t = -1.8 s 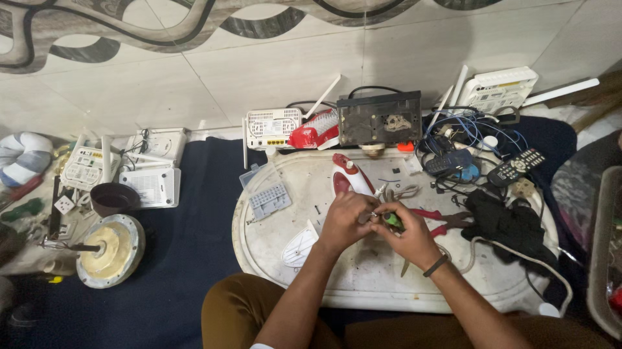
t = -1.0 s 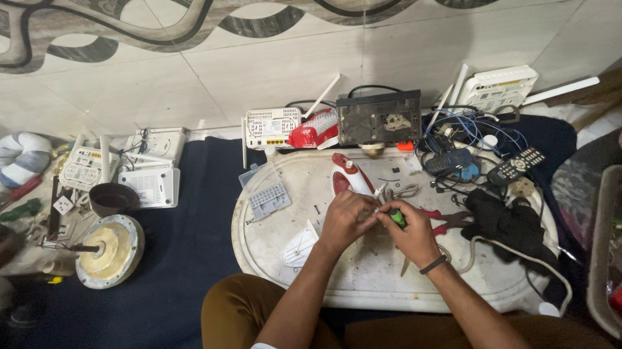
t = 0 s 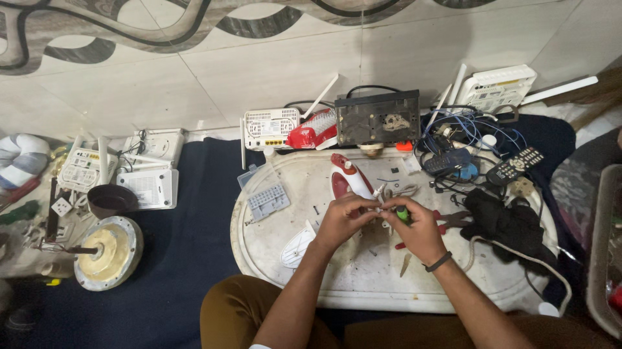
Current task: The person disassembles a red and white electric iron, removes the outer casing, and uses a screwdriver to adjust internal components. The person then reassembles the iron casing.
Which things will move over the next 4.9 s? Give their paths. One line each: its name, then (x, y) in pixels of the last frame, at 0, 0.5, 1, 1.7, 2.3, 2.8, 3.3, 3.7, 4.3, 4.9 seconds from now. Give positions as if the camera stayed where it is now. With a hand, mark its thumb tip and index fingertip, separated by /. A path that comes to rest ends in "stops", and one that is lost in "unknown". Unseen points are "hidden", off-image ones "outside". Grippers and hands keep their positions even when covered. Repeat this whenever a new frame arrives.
green-handled screwdriver: (402, 214) (404, 214) (403, 213) (405, 215) (399, 220) (403, 216) (392, 228) (389, 230) (390, 226) (398, 216)
left hand: (376, 216)/(377, 204) (377, 214)/(378, 203) (377, 214)/(377, 201) (380, 215)/(378, 206) (374, 220)/(377, 213) (373, 213)/(377, 209) (364, 217)/(371, 216) (364, 228)/(374, 225) (372, 239)/(380, 235) (372, 222)/(352, 209)
right hand: (383, 216)/(385, 206) (382, 218)/(385, 203) (384, 212)/(386, 206) (384, 216)/(388, 209) (382, 220)/(386, 215) (384, 217)/(388, 211) (376, 233)/(373, 225) (381, 236)/(377, 228) (382, 232)/(377, 221) (383, 217)/(382, 209)

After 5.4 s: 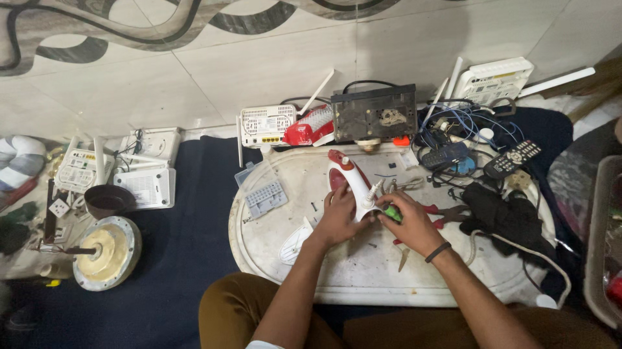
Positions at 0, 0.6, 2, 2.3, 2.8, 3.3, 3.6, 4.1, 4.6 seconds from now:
red and white electric iron: (354, 189) (349, 182) (363, 192) (372, 203) (369, 216) (358, 226) (357, 229) (354, 227) (346, 234)
green-handled screwdriver: (392, 212) (396, 207) (404, 206) (405, 207) (393, 212) (384, 222) (395, 217) (407, 205) (400, 211)
white plastic iron cover: (294, 244) (294, 244) (294, 244) (294, 244) (294, 244) (294, 244) (294, 244) (275, 235) (271, 236)
left hand: (374, 223)/(370, 196) (352, 191)/(356, 190) (351, 212)/(362, 206) (361, 224)/(374, 207) (372, 243)/(370, 243) (360, 191)/(352, 213) (363, 202)/(351, 191) (350, 227)/(360, 198) (343, 237)/(362, 215)
right hand: (379, 218)/(380, 204) (382, 212)/(381, 198) (389, 203)/(388, 191) (393, 203)/(388, 204) (381, 212)/(385, 229) (367, 224)/(366, 228) (375, 219)/(380, 226) (387, 208)/(390, 194) (382, 216)/(382, 213)

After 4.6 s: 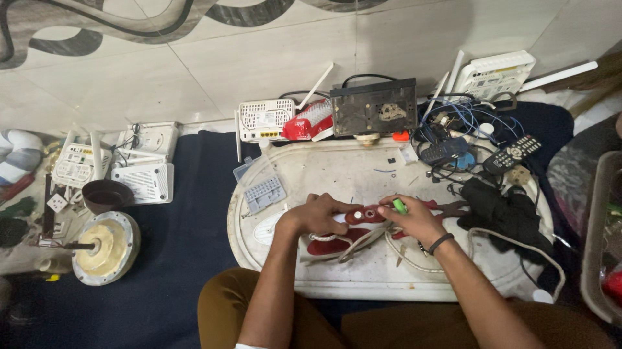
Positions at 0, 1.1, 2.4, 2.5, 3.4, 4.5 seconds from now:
red and white electric iron: (345, 230) (340, 240) (337, 243) (337, 243) (338, 246) (340, 248)
green-handled screwdriver: (399, 206) (398, 219) (395, 222) (396, 223) (399, 220) (393, 213)
left hand: (342, 233)/(361, 210) (371, 228)/(363, 218) (375, 221)/(359, 224) (379, 227)/(360, 227) (381, 232)/(362, 227) (371, 229)/(368, 230)
right hand: (382, 211)/(382, 207) (383, 231)/(376, 210) (381, 233)/(375, 219) (382, 234)/(376, 220) (382, 230)/(379, 220) (385, 219)/(381, 213)

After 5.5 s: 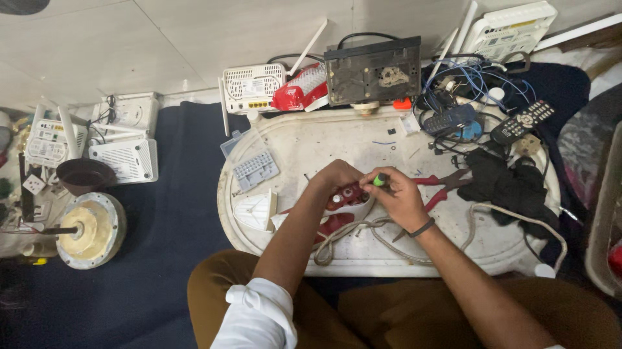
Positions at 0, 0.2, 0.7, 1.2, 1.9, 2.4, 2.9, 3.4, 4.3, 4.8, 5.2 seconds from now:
green-handled screwdriver: (378, 181) (378, 183) (374, 182) (371, 181) (368, 182) (366, 183) (363, 187) (368, 182) (370, 178) hidden hidden
right hand: (367, 188)/(368, 178) (366, 190)/(367, 179) (365, 193)/(363, 166) (363, 192)/(363, 171) (364, 190)/(361, 176) (362, 191)/(359, 177) (353, 197)/(354, 181) (360, 191)/(361, 176) (365, 185)/(360, 172) (367, 173)/(361, 189) (370, 163)/(373, 188)

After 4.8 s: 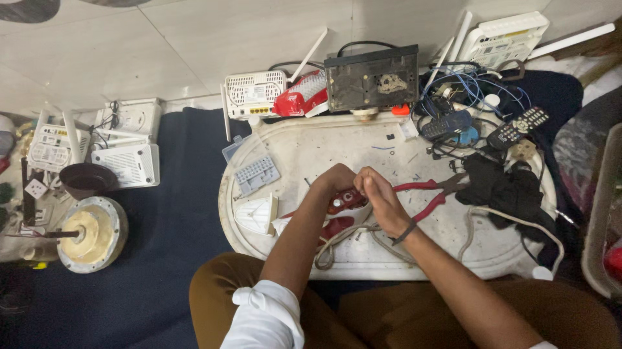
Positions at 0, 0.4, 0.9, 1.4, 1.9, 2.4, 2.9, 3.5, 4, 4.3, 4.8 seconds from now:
right hand: (368, 176)/(362, 191) (370, 166)/(374, 190) (363, 174)/(375, 192) (358, 172)/(357, 190) (364, 164)/(377, 189) (357, 180)/(377, 194) (356, 185)/(351, 191) (362, 179)/(381, 195) (353, 190)/(353, 194) (363, 172)/(358, 184) (339, 187)/(362, 203)

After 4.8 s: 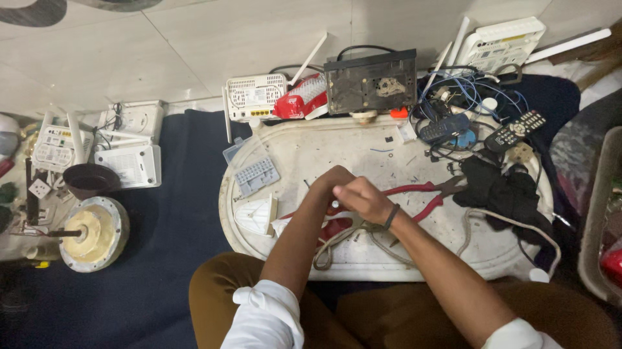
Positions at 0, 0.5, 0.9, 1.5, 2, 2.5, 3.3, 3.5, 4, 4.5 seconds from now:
right hand: (338, 190)/(360, 206) (361, 177)/(359, 185) (358, 174)/(362, 197) (362, 172)/(379, 191) (354, 203)/(361, 188) (358, 201)/(359, 186) (361, 197)/(357, 182) (353, 203)/(348, 189) (354, 201)/(352, 188) (362, 196)/(353, 180)

